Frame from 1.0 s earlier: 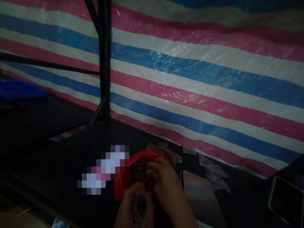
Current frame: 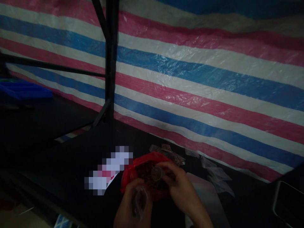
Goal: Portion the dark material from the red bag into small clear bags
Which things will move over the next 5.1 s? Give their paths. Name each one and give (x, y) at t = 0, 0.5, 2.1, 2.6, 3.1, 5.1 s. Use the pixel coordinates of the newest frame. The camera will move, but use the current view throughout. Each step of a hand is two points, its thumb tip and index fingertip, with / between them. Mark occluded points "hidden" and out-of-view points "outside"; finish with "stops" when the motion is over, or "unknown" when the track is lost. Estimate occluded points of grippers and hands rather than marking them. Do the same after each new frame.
small clear plastic scoop cup: (157, 173) (157, 186) (141, 179) (147, 175) (150, 183) (147, 173)
small clear zip bag: (139, 202) (148, 197) hidden hidden (141, 197) (199, 196)
left hand: (146, 187)/(141, 182) (158, 184)/(151, 176) unknown
right hand: (164, 177)/(153, 167) (169, 197)/(147, 183) (151, 190)/(136, 174) (153, 177)/(147, 168) (160, 189)/(141, 183) (228, 179)/(218, 174)

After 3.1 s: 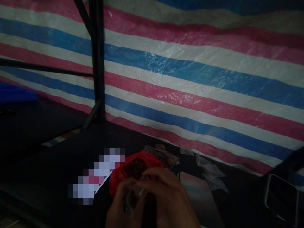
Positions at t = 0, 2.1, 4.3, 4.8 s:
small clear plastic scoop cup: (141, 186) (139, 175) stops
small clear zip bag: (133, 201) (192, 196) (192, 185) (182, 163)
right hand: (150, 193)/(128, 188) (221, 176)/(211, 171) (194, 169)/(192, 161) (180, 144)/(178, 144)

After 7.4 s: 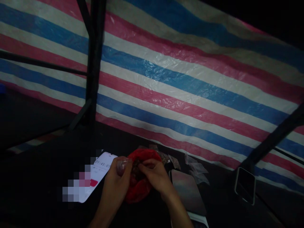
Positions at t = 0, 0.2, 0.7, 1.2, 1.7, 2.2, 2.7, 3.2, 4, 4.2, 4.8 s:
small clear plastic scoop cup: (139, 168) (140, 166) (138, 166) (149, 169) (148, 166) (147, 166) (150, 165) (143, 161) (151, 171) (151, 170) (148, 168)
small clear zip bag: (122, 167) (124, 168) (128, 174) (121, 175) (129, 162) (128, 161) (126, 162) (132, 167) (125, 180) (123, 178) (117, 173)
left hand: (131, 158)/(128, 159) (132, 166)/(128, 159) (128, 176)/(129, 163) (128, 170)/(120, 168) (136, 160)/(134, 163) (134, 162)/(133, 160) (132, 160)/(130, 157) (136, 166)/(134, 162) (131, 173)/(124, 178) unknown
right hand: (138, 163)/(139, 165) (141, 160)/(142, 162) (136, 176)/(134, 161) (148, 174)/(143, 164) (147, 166)/(146, 158) (145, 167)/(142, 161) (144, 160)/(142, 163) (142, 165)/(141, 157) (151, 174)/(147, 165) (148, 172)/(144, 166) (143, 167)/(140, 165)

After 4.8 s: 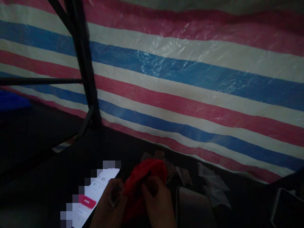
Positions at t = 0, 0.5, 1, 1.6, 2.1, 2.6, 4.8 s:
small clear plastic scoop cup: (151, 187) (151, 187) (141, 183) (151, 186) (148, 183) (147, 187) (151, 197)
small clear zip bag: (115, 195) (111, 192) (123, 197) hidden hidden (116, 192) hidden
left hand: (126, 191)/(125, 187) (120, 185)/(120, 183) (131, 188)/(129, 185) unknown
right hand: (145, 185)/(141, 182) (145, 182)/(142, 181) (142, 183)/(142, 180) (148, 187)/(145, 179) (148, 185)/(145, 175) (142, 184)/(139, 180) (151, 200)/(146, 190)

